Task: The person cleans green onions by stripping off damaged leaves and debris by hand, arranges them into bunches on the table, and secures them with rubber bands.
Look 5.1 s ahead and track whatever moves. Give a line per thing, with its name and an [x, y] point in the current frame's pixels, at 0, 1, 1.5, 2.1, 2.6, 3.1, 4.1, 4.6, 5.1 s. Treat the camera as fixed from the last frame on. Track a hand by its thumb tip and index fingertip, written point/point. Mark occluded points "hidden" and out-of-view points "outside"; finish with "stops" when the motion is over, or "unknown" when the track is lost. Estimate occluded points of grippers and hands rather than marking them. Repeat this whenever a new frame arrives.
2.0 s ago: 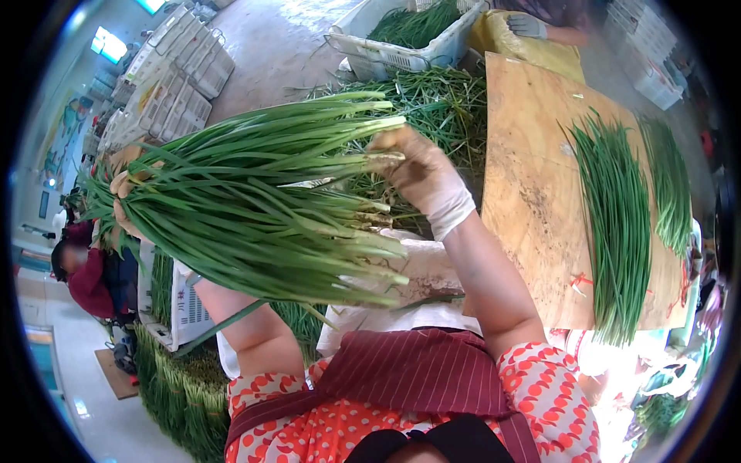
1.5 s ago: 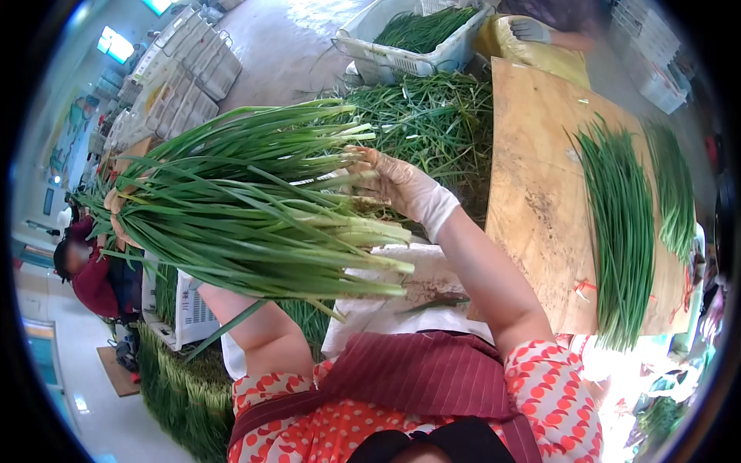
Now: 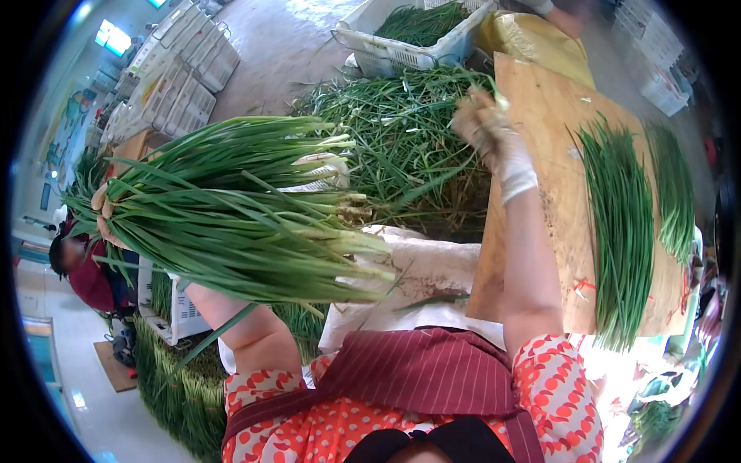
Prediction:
large bunch of green onions: [232, 208] [238, 204] [244, 201] [242, 197] [274, 171] [288, 134] [292, 136] [287, 154] [270, 154]
left hand: [98, 226]/[96, 212] [102, 225]/[93, 213] [108, 209]/[104, 194] [102, 208]/[102, 189] [137, 157]/[145, 130] [162, 143]/[167, 129] [179, 159]/[189, 141] [175, 178]/[180, 157] [163, 199]/[165, 177]
right hand: [502, 119]/[490, 93] [369, 174]/[359, 150] [335, 162]/[331, 158] [405, 167]/[402, 130] [396, 148]/[388, 139] [407, 139]/[401, 125] [403, 96]/[401, 101] [401, 97]/[398, 98] [376, 136]/[356, 133]

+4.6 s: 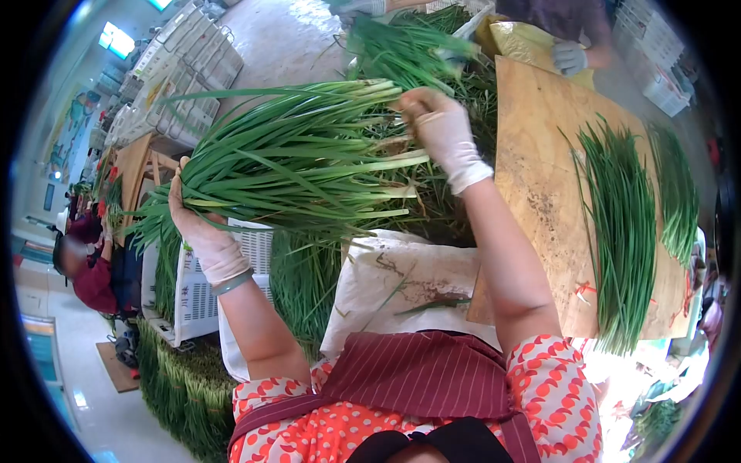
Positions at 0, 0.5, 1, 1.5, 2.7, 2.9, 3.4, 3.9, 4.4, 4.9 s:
large bunch of green onions: [289, 160] [273, 159] [271, 162] [272, 166] [260, 171] [272, 172] [263, 179] [259, 185] [264, 176] [270, 181]
left hand: [179, 182]/[184, 161] [167, 203]/[169, 182] [159, 219]/[166, 194] [163, 222]/[167, 197] [160, 227]/[160, 201] [163, 219]/[163, 193] [158, 225]/[159, 198] [159, 228]/[163, 205] [157, 219]/[158, 194] [160, 224]/[154, 203]
right hand: [401, 102]/[399, 104] [377, 142]/[357, 139] [353, 123]/[351, 135] [365, 144]/[355, 145] [421, 143]/[422, 138] [341, 158]/[333, 156] [368, 155]/[364, 165] [497, 98]/[488, 95] [347, 141]/[341, 142] [360, 157]/[355, 122]

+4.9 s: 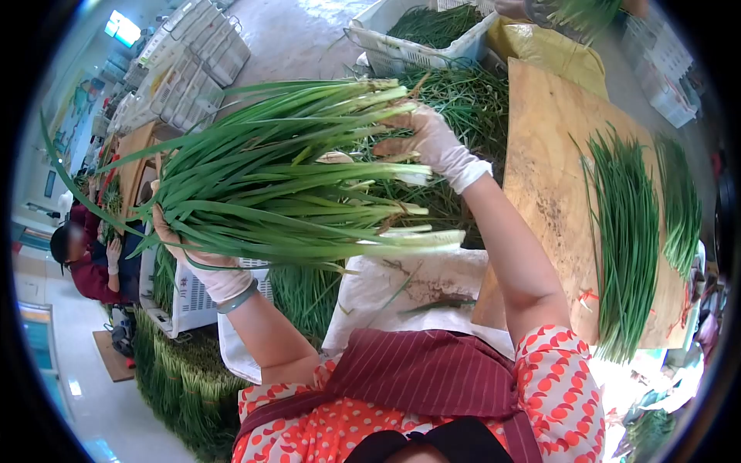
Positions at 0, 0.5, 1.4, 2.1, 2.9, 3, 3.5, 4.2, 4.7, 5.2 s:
large bunch of green onions: [278, 174] [281, 173] [273, 163] [269, 146] [266, 132] [268, 128] [257, 129] [269, 128] [271, 113] [282, 92]
left hand: [161, 216]/[156, 193] [162, 204]/[163, 177] [161, 199]/[162, 177] [164, 179]/[175, 157] [167, 153]/[171, 133] [172, 148]/[174, 129] [161, 151]/[163, 137] [161, 135]/[174, 114] [161, 117]/[180, 91] [158, 96]/[178, 67]
right hand: [373, 153]/[368, 116] [366, 145]/[362, 141] [398, 134]/[387, 134] [360, 158]/[353, 134] [414, 152]/[409, 144] [363, 183]/[365, 169] [462, 136]/[465, 108] [420, 105]/[415, 101] [409, 214]/[407, 192] [382, 188]/[346, 199]

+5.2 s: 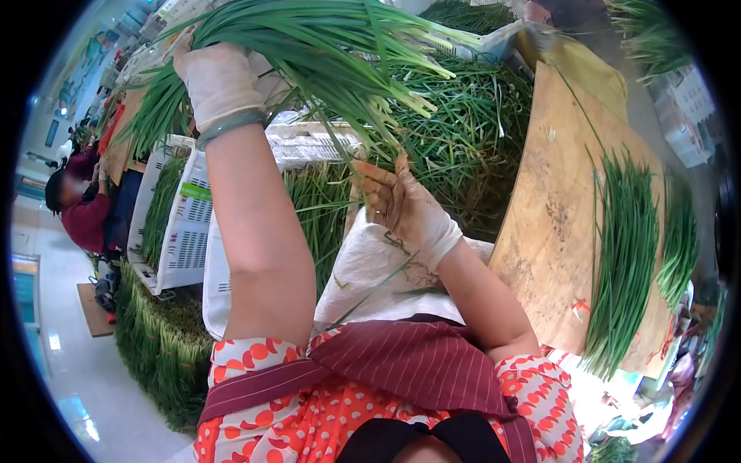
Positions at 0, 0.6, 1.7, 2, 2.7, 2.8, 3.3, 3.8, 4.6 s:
large bunch of green onions: [313, 49] [324, 17] [348, 35] [340, 38] [340, 36] [327, 35] [303, 38] [329, 52] [333, 66]
left hand: [181, 34]/[207, 9] outside [256, 14]/[253, 1] [252, 14]/outside [226, 10]/[229, 4] [230, 12]/[231, 6] [220, 29]/[218, 19] [234, 40]/[211, 28] [217, 71]/[198, 64]
right hand: [403, 160]/[362, 166] [434, 185]/[436, 180] [426, 131]/[418, 121] [412, 115]/[405, 94] [451, 108]/[440, 104] [475, 122]/[458, 125] [415, 147]/[416, 118] [450, 110]/[443, 101] [421, 135]/[410, 133]

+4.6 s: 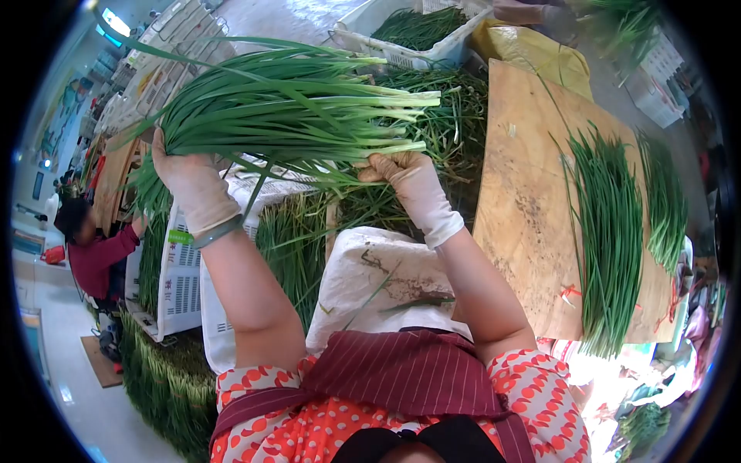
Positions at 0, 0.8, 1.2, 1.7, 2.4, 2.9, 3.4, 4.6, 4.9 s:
large bunch of green onions: [284, 106] [260, 137] [235, 157] [238, 163] [241, 170] [246, 178] [229, 190] [242, 195] [238, 193]
left hand: [180, 128]/[163, 122] [145, 181]/[143, 157] [136, 201]/[139, 177] [139, 203]/[138, 181] [144, 214]/[149, 184] [153, 223]/[156, 194] [142, 244]/[137, 215] [142, 234]/[140, 203] [144, 232]/[145, 200]
right hand: [370, 160]/[362, 158] [390, 144]/[377, 137] [431, 122]/[429, 108] [444, 121]/[439, 121] [326, 153]/[320, 146] [314, 182]/[301, 161] [441, 103]/[431, 101] [312, 176]/[302, 153] [312, 175]/[306, 165]

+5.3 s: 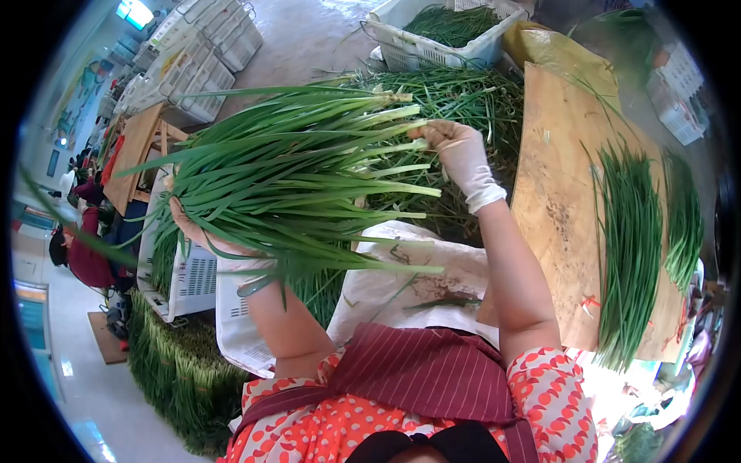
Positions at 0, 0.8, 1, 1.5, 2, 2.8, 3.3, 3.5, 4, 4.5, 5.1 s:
large bunch of green onions: [284, 176] [295, 162] [286, 158] [285, 178] [285, 194] [287, 194] [287, 195] [287, 195] [296, 181] [335, 157] [372, 150]
left hand: [174, 207]/[176, 175] [188, 192]/[197, 167] [174, 201]/[179, 169] [180, 201]/[186, 176] [181, 199]/[188, 178] [181, 201]/[179, 189] [178, 207]/[177, 194] [182, 199]/[180, 188] [188, 181]/[194, 161] [181, 181]/[192, 140] [238, 137]/[253, 94]
right hand: [426, 129]/[419, 130] [414, 83]/[395, 72] [375, 121]/[368, 104] [422, 143]/[411, 134] [467, 126]/[469, 81] [419, 121]/[404, 126] [384, 133]/[380, 123] [425, 90]/[414, 91] [432, 167]/[431, 155] [453, 164]/[446, 155] [528, 152]/[528, 137]

